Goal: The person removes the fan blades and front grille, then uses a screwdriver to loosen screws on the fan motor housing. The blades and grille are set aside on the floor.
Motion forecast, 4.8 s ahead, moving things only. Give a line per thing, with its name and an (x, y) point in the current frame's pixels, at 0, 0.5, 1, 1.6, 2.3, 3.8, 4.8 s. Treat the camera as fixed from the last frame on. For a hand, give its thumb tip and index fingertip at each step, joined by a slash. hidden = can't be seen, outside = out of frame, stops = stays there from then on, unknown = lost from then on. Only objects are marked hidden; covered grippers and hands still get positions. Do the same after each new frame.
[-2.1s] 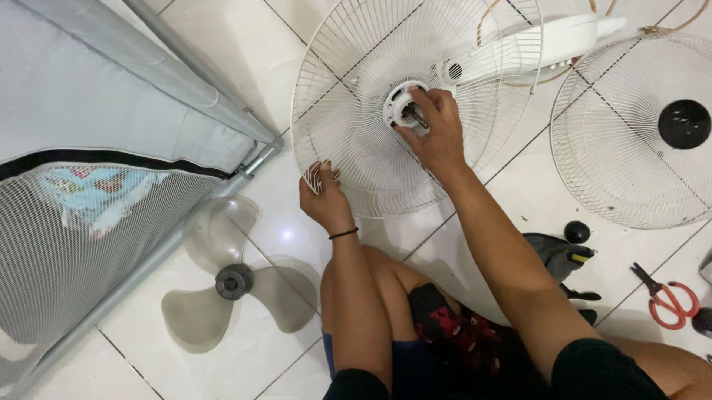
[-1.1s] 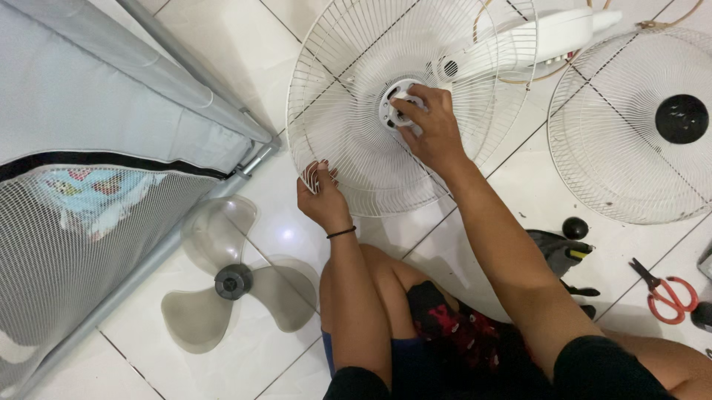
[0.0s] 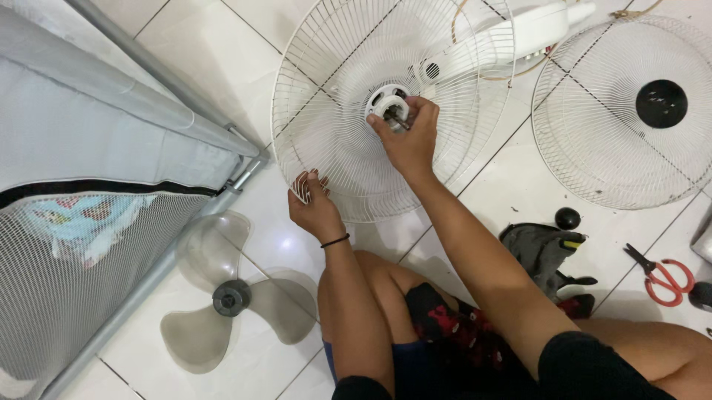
right hand: (371, 121)/(410, 101) (384, 137)/(390, 102) (373, 127)/(402, 105) (376, 135)/(404, 91) (384, 133)/(393, 91) (386, 133)/(398, 89) (377, 124)/(410, 107)

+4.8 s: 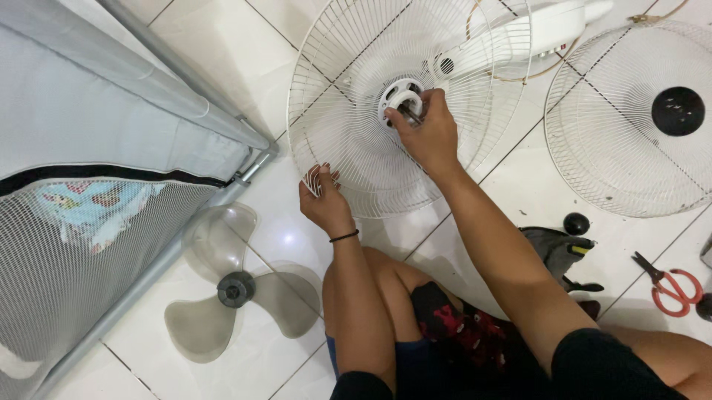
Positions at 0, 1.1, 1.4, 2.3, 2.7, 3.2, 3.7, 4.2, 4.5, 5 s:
right hand: (389, 116)/(423, 100) (391, 126)/(410, 95) (404, 132)/(401, 98) (388, 121)/(422, 92) (407, 132)/(396, 99) (399, 131)/(409, 94) (386, 122)/(415, 95) (389, 127)/(420, 90) (399, 130)/(406, 92) (387, 125)/(418, 94)

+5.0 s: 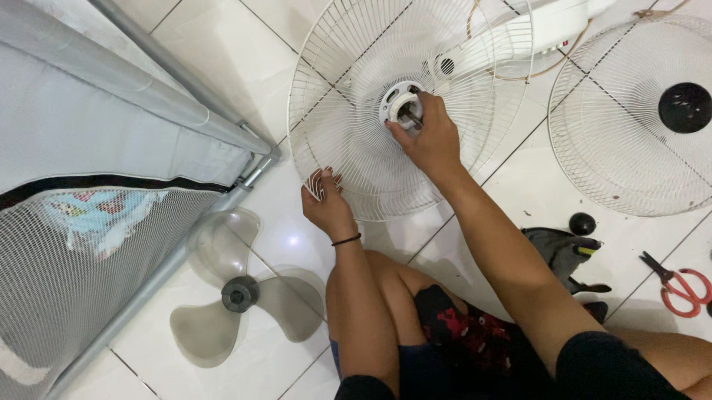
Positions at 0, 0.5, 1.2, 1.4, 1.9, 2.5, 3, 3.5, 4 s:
white plastic ring nut: (406, 109) (405, 109) (406, 109) (406, 111) (406, 110) (417, 121) (432, 149) (465, 169) (624, 223)
white rear fan grille with open hub: (405, 101) (405, 100) (405, 100) (405, 102) (405, 102) (414, 113) (417, 123) (437, 144) (485, 167)
left hand: (325, 171)/(323, 170) (326, 171)/(324, 169) (326, 170)/(324, 170) (326, 171)/(325, 170) (325, 171)/(323, 170) (328, 172)/(328, 172) (331, 177)/(330, 177) (340, 187)/(339, 188) (377, 214)/(372, 213)
right hand: (387, 125)/(418, 94) (390, 129)/(416, 87) (390, 125)/(423, 99) (390, 126)/(415, 96) (389, 125)/(424, 92) (422, 145)/(400, 125) (421, 164)/(435, 131) (450, 182)/(470, 153) (646, 225)/(593, 188)

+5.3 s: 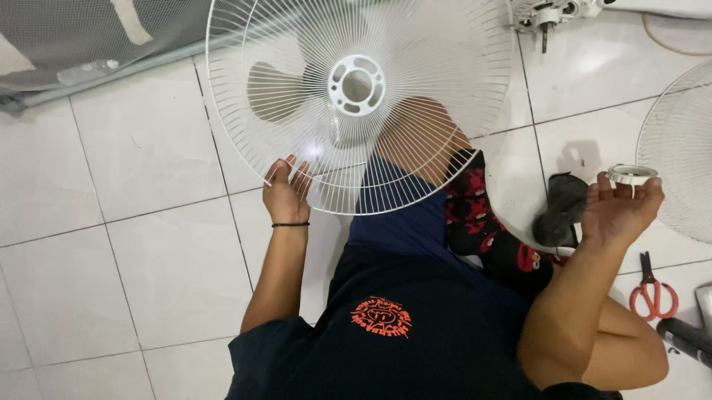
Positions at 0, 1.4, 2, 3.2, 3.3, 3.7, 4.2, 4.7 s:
white plastic ring nut: (631, 174) (546, 174) (515, 170) (407, 64) (385, 66) (370, 76) stops
white rear fan grille with open hub: (357, 84) outside outside outside stops
white fan motor housing with neck: (547, 11) (547, 11) (547, 11) (547, 11) (547, 11) (547, 11) outside (523, 54)
left hand: (281, 163)/(281, 161) (582, 127)/(570, 103) (506, 183)/(535, 147) (421, 81)/(404, 51) (398, 82)/(381, 54) (434, 81)/(414, 28) (529, 30)/(495, 23) (488, 93)/(468, 99)
right hand: (659, 184)/(639, 171) (661, 257)/(675, 249) outside (607, 238)/(610, 238) (610, 238)/(610, 237) (614, 240)/(613, 238) (608, 237)/(607, 234) (601, 233)/(601, 227)

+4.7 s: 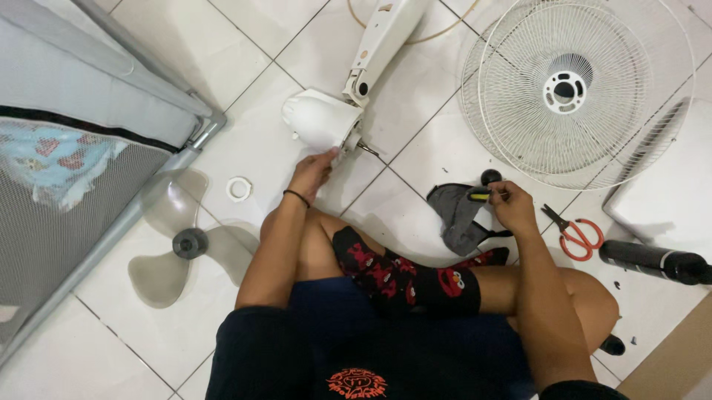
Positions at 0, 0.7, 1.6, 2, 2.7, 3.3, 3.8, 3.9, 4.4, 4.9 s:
white fan motor housing with neck: (329, 118) (342, 142) (397, 160) (391, 159) (382, 138) (388, 122) (380, 128) (375, 138) (361, 133) (373, 131)
green-handled screwdriver: hidden hidden (640, 315) (627, 341) (489, 196) (459, 140) (428, 146) (426, 147) (436, 169) (420, 192)
left hand: (334, 151)/(328, 160) (339, 137)/(330, 141) (360, 148)/(368, 151) (369, 144)/(368, 145) (377, 145)/(370, 153) (383, 132)/(376, 139) (357, 130)/(379, 127) (345, 136)/(382, 131) (331, 123)/(362, 115) (351, 118)/(374, 116)
right hand: (494, 193)/(492, 187) (523, 209)/(525, 203) (631, 326)/(640, 332) (621, 340)/(630, 342) (487, 219)/(483, 220) (445, 153)/(452, 146) (416, 153)/(414, 150) (409, 155)/(406, 151) (427, 185)/(431, 171) (422, 208)/(426, 187)

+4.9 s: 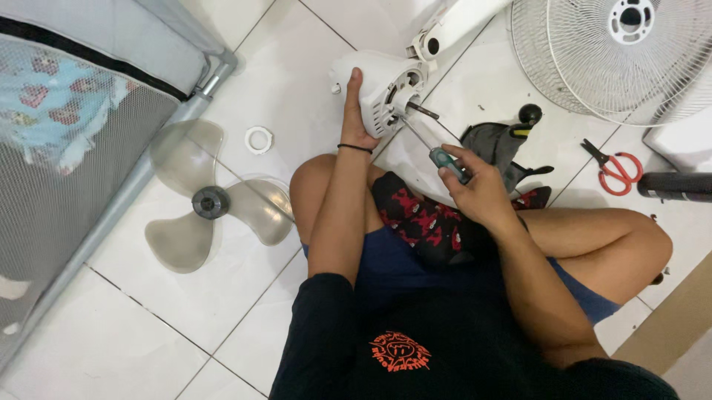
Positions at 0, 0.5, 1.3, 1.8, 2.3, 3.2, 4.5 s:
white fan motor housing with neck: (383, 87) (386, 89) (386, 88) (380, 94) (371, 79) (377, 111) (384, 89)
green-handled screwdriver: (437, 153) (430, 138) (428, 138) (420, 127) (437, 128) (397, 149) (413, 131)
left hand: (355, 72)/(380, 69) (348, 71)/(378, 68) (348, 69)/(373, 65) (336, 73)/(375, 75) (331, 52)/(373, 62) (339, 99)/(373, 104) (345, 92)/(382, 87)
right hand: (440, 171)/(443, 147) (436, 156)/(437, 134) (438, 152)/(436, 135) (435, 134)/(442, 116) (457, 130)/(458, 143) (400, 158)/(425, 158) (424, 148)/(433, 134)

